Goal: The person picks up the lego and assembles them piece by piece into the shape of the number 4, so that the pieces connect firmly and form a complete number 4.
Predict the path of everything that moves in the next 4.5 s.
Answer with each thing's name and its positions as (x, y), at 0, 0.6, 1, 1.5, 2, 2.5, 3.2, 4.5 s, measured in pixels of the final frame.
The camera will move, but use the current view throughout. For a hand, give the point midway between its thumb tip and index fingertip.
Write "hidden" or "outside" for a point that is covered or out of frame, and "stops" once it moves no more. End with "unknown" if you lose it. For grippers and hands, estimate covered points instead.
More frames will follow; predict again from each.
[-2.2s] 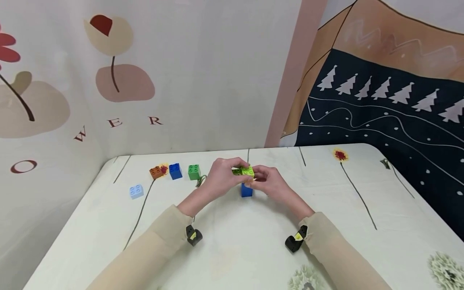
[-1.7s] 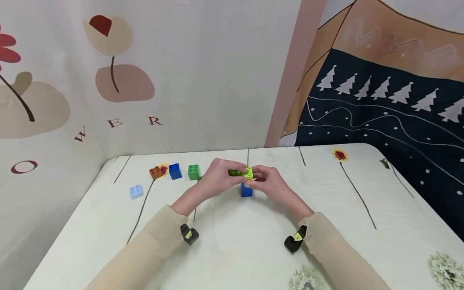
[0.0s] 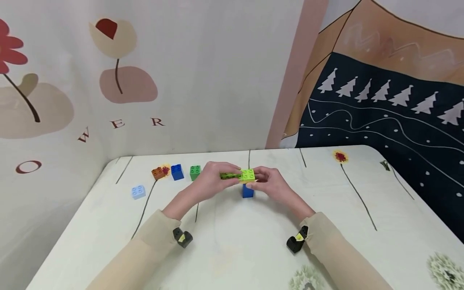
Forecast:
green lego brick: (195, 172) (195, 172) (195, 172) (195, 172) (198, 173) (200, 174) (197, 173) (229, 164)
left hand: (234, 178) (185, 174) (166, 177) (178, 173) (190, 170) (193, 173) (189, 172) (221, 163)

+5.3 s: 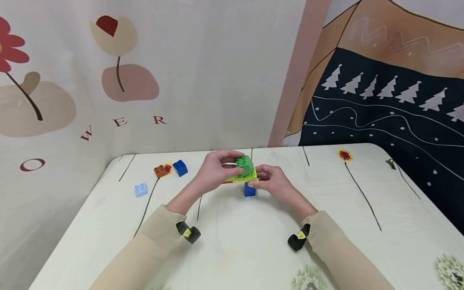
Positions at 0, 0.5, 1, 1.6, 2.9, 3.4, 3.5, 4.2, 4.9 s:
left hand: (237, 163) (240, 165) (243, 166) (245, 167) (201, 149) (173, 156) (172, 159) (173, 165) (176, 165)

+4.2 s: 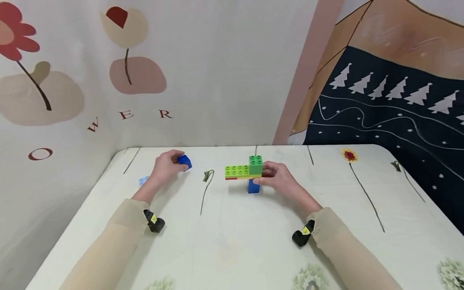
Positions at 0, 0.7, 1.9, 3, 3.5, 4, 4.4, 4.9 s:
dark blue lego brick: (185, 162) (188, 162) (217, 162) (229, 165) stops
left hand: (178, 160) (180, 160) (207, 160) (224, 162) stops

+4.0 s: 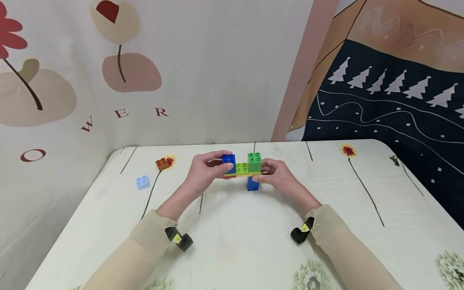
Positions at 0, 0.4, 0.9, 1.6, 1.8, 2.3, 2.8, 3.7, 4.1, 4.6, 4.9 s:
brown lego brick: (162, 164) (162, 164) (162, 164) (162, 164) (162, 164) (162, 164) (162, 164) (163, 165) (166, 162) (188, 155) (210, 148)
left hand: (226, 160) (226, 160) (225, 160) (171, 156) (155, 154) (137, 156) (145, 159) (154, 165) (159, 161) (180, 154) (202, 148)

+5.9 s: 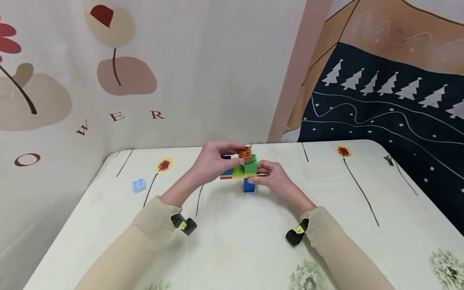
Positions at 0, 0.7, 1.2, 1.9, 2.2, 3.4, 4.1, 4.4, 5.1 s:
light blue lego brick: (139, 185) (139, 185) (139, 185) (139, 185) (139, 185) (139, 185) (139, 185) (139, 186) (154, 182)
left hand: (239, 155) (243, 156) (244, 157) (245, 158) (243, 156) (138, 166) (131, 183) (131, 188) (145, 182)

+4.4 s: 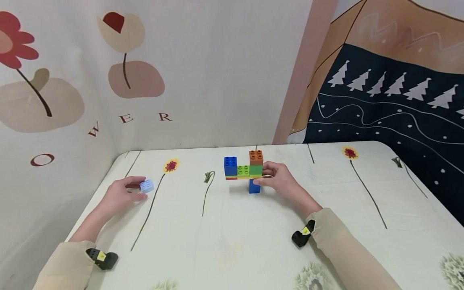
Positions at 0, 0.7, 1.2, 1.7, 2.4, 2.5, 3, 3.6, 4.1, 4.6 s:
light blue lego brick: (147, 186) (162, 182) (189, 169) (219, 159) (229, 157) stops
left hand: (139, 188) (153, 182) (179, 170) (209, 161) (222, 157) (222, 156) (224, 155) stops

